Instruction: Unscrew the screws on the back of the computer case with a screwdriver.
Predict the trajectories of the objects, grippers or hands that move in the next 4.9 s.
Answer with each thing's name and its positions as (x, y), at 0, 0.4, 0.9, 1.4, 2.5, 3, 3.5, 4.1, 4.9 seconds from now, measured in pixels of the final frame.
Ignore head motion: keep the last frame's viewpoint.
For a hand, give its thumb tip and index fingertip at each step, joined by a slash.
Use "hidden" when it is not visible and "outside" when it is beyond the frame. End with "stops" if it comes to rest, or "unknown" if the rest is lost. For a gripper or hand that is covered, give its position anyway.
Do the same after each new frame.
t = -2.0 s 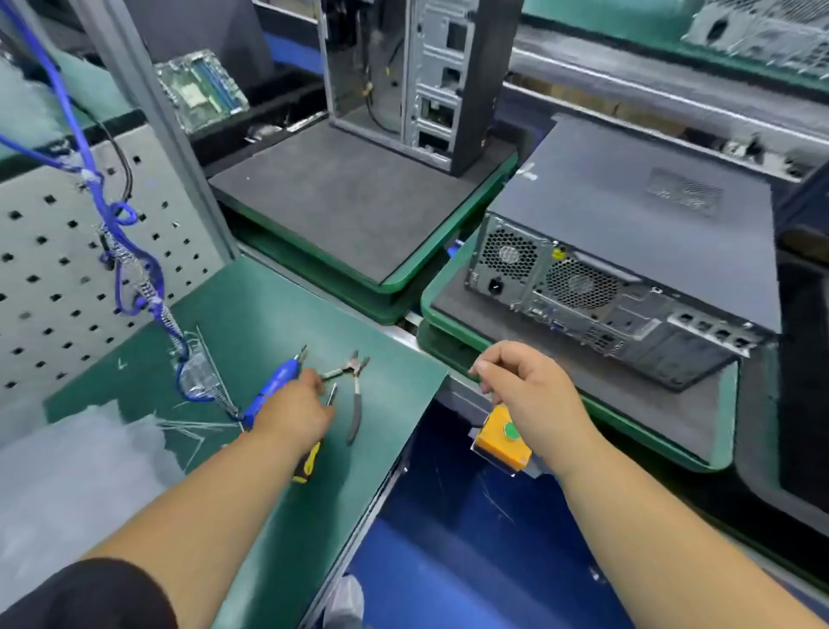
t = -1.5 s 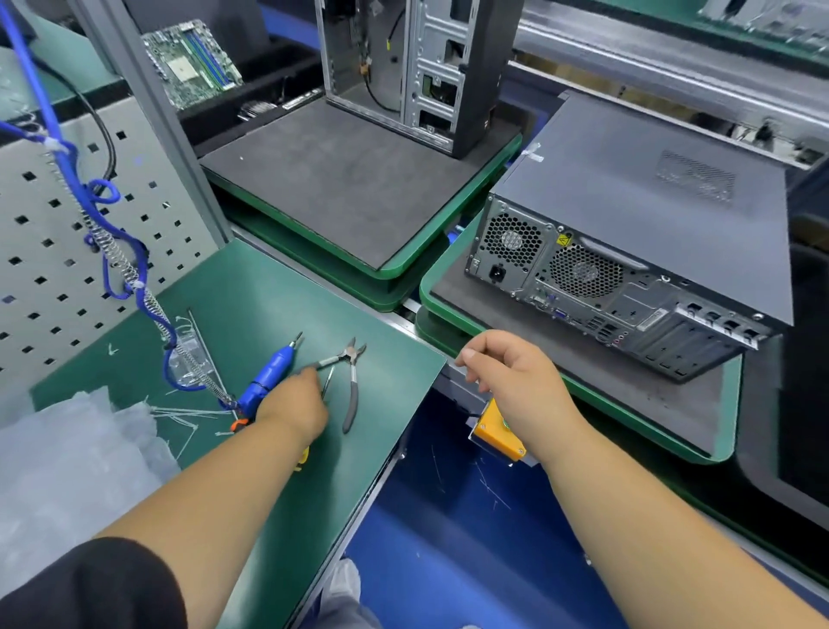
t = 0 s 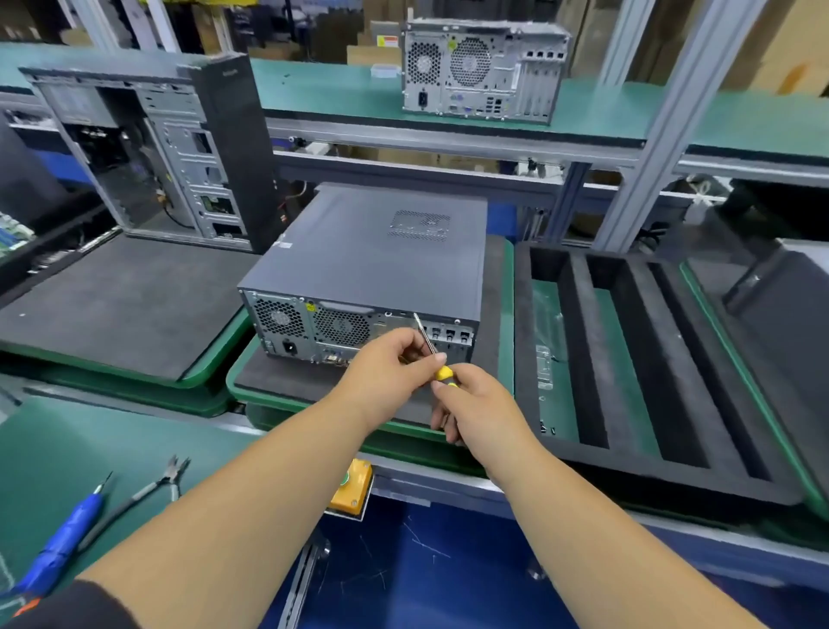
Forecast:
yellow and black screwdriver: (444, 374) (465, 360) (467, 368) (465, 370) (456, 382) stops
left hand: (443, 354)/(434, 363) (438, 338)/(445, 320) (451, 320)/(473, 292) (448, 315)/(472, 291) (441, 315)/(468, 297) (463, 334)/(460, 348) (459, 339)/(466, 351) (462, 338)/(462, 351) (443, 310)/(472, 338)
right hand: (436, 380)/(428, 384) (462, 364)/(448, 372) (468, 369)/(451, 374) (463, 369)/(449, 375) (455, 358)/(435, 370) (439, 353)/(431, 364) (451, 363)/(428, 375) (462, 362)/(428, 369) (452, 368)/(428, 371)

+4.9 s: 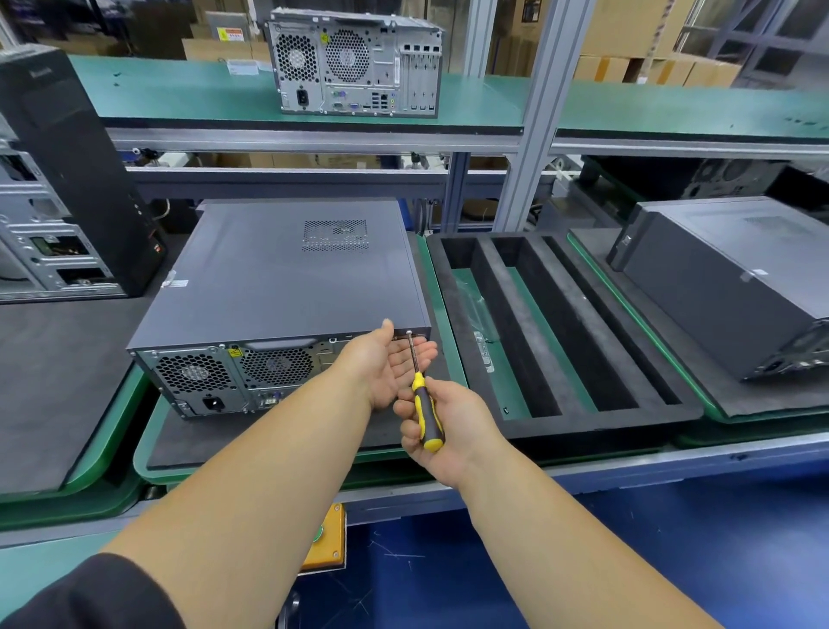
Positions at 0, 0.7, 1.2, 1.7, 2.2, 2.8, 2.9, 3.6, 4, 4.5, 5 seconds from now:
yellow and black screwdriver: (422, 394) (421, 395) (421, 399) (420, 396) (419, 398) (420, 400) (419, 400) (418, 402) (426, 398) (457, 403) (545, 382)
small silver screw: (409, 333) (409, 333) (409, 334) (409, 335) (409, 333) (410, 333) (410, 333) (411, 336) (412, 333) (429, 333) hidden
left hand: (391, 322)/(428, 345) (390, 324)/(427, 345) (391, 324)/(427, 344) (390, 324)/(427, 344) (410, 322)/(422, 342) (410, 323)/(423, 341) (410, 324)/(422, 341) (414, 328)/(423, 341) (415, 329)/(424, 338) (420, 327)/(435, 331) (517, 378)/(532, 390)
right hand: (419, 383)/(396, 392) (405, 378)/(398, 393) (411, 380)/(397, 397) (412, 380)/(396, 394) (415, 383)/(394, 394) (418, 386)/(394, 397) (414, 385)/(392, 397) (414, 384)/(395, 395) (409, 379)/(404, 389) (452, 387)/(435, 398) (516, 389)/(517, 381)

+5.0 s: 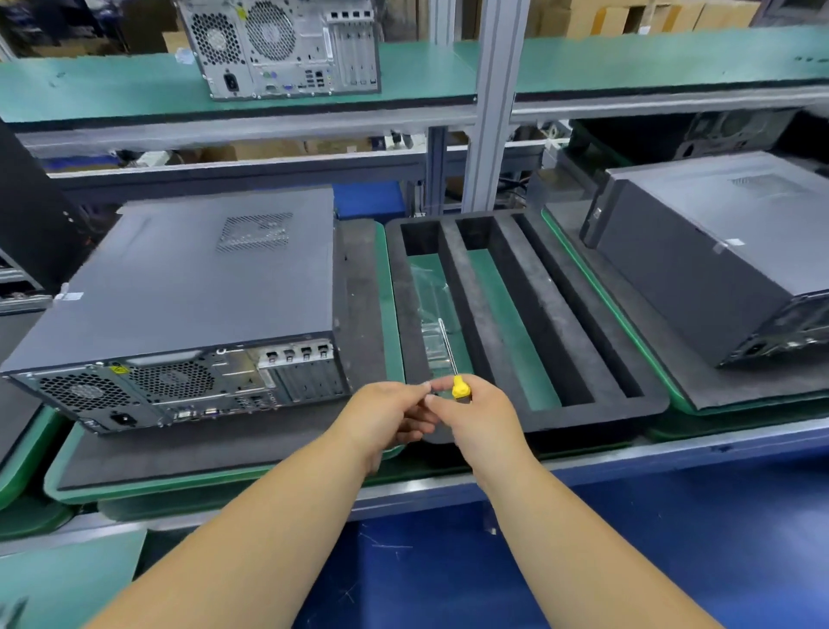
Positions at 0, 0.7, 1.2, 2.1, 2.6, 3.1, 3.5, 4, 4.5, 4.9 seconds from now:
yellow and black screwdriver: (460, 386) (484, 374) (429, 367) (142, 434) (102, 452) (100, 446) (74, 445) (73, 448) (63, 450) (56, 452)
left hand: (430, 383)/(445, 396) (419, 367)/(433, 383) (367, 370)/(383, 380) (108, 389)/(120, 387) (97, 381)/(106, 371) (94, 370)/(107, 367) (98, 369)/(106, 374) (98, 370)/(106, 391) (92, 376)/(102, 391) (96, 372)/(107, 378)
right hand: (428, 396)/(428, 386) (477, 381)/(471, 381) (415, 373)/(411, 379) (118, 443)/(124, 454) (81, 443)/(76, 461) (77, 435)/(74, 454) (75, 421)/(36, 438) (73, 421)/(41, 431) (64, 428)/(28, 447) (38, 429)/(35, 442)

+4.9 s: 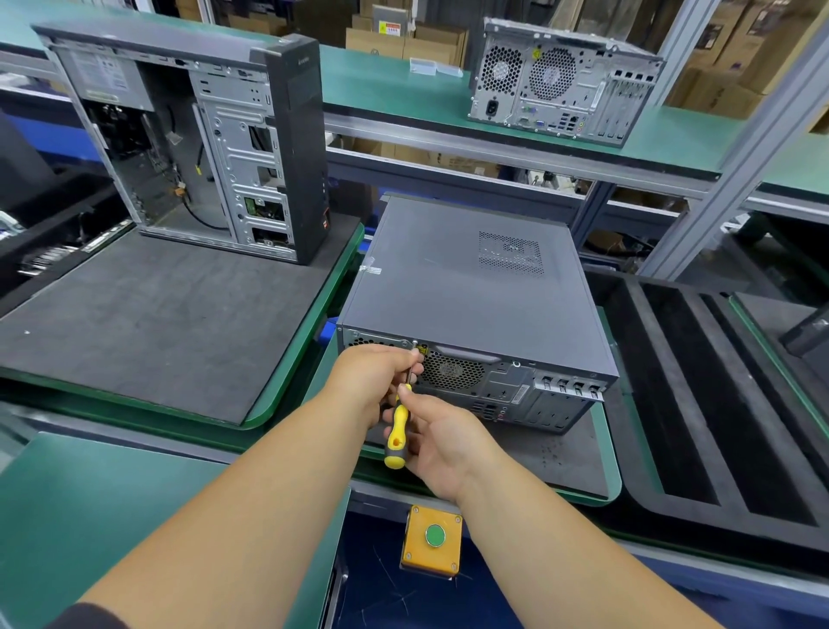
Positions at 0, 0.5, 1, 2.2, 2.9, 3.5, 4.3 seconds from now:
left hand: (417, 350)/(423, 358) (413, 351)/(427, 357) (425, 354)/(425, 368) (418, 354)/(427, 366) (420, 357)/(420, 371) (406, 336)/(430, 363) (417, 331)/(427, 356)
right hand: (394, 389)/(383, 398) (396, 394)/(387, 401) (395, 388)/(386, 401) (405, 404)/(382, 411) (402, 403)/(378, 415) (383, 405)/(386, 412) (395, 404)/(389, 415)

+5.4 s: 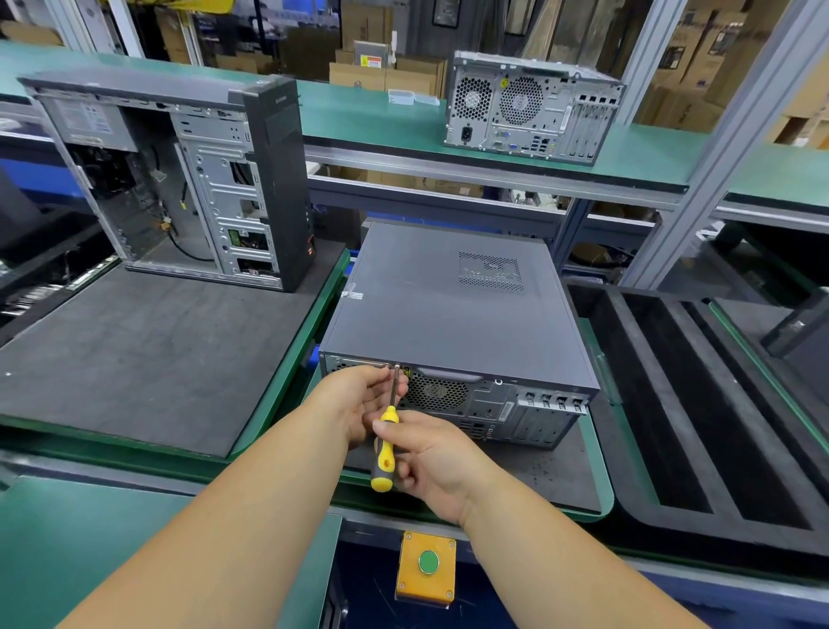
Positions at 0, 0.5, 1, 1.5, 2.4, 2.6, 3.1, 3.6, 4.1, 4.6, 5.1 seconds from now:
yellow and black screwdriver: (389, 432) (387, 435) (383, 435) (387, 437) (385, 438) (387, 437) (396, 453) (442, 436) (633, 455) (696, 449) (658, 436)
small silver screw: (398, 366) (396, 367) (398, 364) (398, 368) (399, 368) (398, 370) (360, 383) hidden hidden hidden hidden
left hand: (391, 375)/(402, 377) (390, 375)/(403, 379) (402, 355)/(407, 376) (401, 360)/(407, 375) (405, 360)/(408, 375) (405, 365)/(409, 377) (358, 380)/(367, 386) (413, 434)/(421, 448) (558, 453)/(573, 474) (642, 459)/(650, 465) (675, 475)/(667, 454)
right hand: (371, 426)/(367, 425) (379, 421)/(365, 423) (372, 431)/(363, 429) (371, 428)/(365, 432) (365, 429)/(361, 432) (366, 428)/(364, 433) (382, 459)/(371, 456) (409, 444)/(414, 440) (603, 442)/(606, 451) (679, 446)/(677, 449) (656, 438)/(643, 428)

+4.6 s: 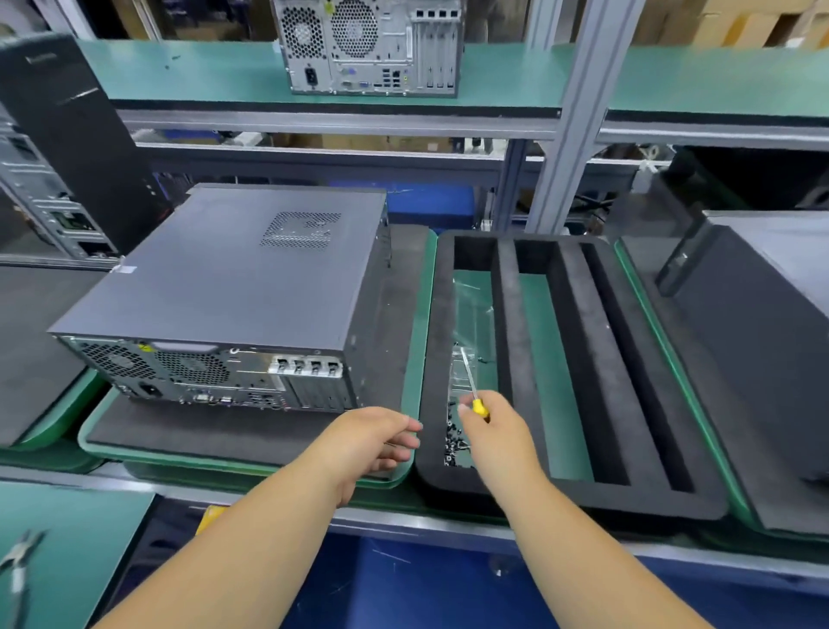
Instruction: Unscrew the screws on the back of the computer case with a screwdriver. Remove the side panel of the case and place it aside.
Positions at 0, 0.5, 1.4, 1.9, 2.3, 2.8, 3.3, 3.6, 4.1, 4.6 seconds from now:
yellow and black screwdriver: (479, 407) (382, 398) outside hidden hidden hidden hidden hidden hidden hidden
grey computer case: (241, 305) (241, 305) (241, 305) (241, 305) (241, 305) (244, 310) (265, 293) stops
grey vented side panel: (250, 259) (250, 259) (250, 259) (250, 259) (250, 259) (251, 261) (268, 252) (266, 250) (274, 252) (275, 256)
left hand: (404, 423)/(418, 428) (394, 440)/(407, 417) outside outside (43, 448)/(34, 429) (138, 343)/(51, 305) (205, 345)/(117, 310) (229, 343)/(188, 270) (231, 346)/(207, 263) (218, 346)/(205, 272)
right hand: (463, 405)/(458, 408) (371, 400)/(355, 391) (22, 534)/(10, 524) (6, 509)/outside (118, 428)/(96, 424) (310, 355)/(314, 310) (360, 315)/(350, 279) (317, 327)/(337, 276) (266, 349)/(261, 262) (279, 346)/(266, 271)

